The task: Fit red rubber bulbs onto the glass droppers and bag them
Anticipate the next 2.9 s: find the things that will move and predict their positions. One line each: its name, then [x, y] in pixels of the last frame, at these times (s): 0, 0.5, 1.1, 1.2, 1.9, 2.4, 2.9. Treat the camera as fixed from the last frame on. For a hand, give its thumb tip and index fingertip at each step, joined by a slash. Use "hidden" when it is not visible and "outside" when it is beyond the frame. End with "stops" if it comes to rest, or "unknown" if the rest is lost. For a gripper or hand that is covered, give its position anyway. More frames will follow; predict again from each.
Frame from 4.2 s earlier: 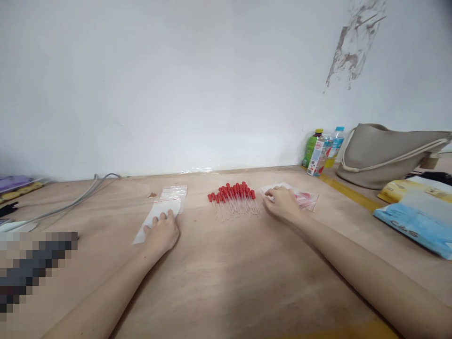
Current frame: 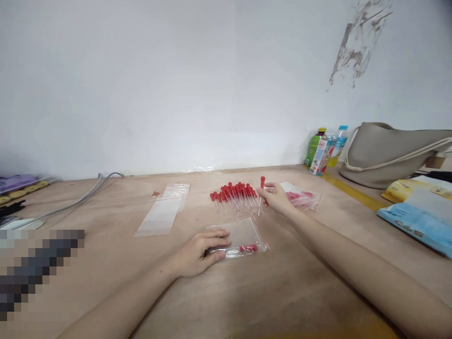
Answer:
glass dropper with red bulb: [261, 194] [264, 218] [256, 236] [256, 238] [245, 242] stops
right hand: [257, 189]/[261, 187] [268, 209]/[271, 207] [263, 239]/[260, 238] [264, 239]/[262, 240] [259, 235]/[255, 238] [252, 194]/[252, 192] [258, 194]/[259, 187]

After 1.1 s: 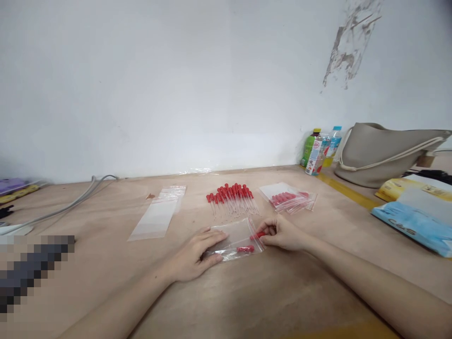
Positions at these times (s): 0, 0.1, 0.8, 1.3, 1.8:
glass dropper with red bulb: [253, 237] [252, 240] [242, 244] stops
right hand: [260, 241]/[257, 239] [261, 241]/[259, 241] [256, 237]/[252, 239] [249, 195]/[249, 194] [255, 195]/[256, 188]

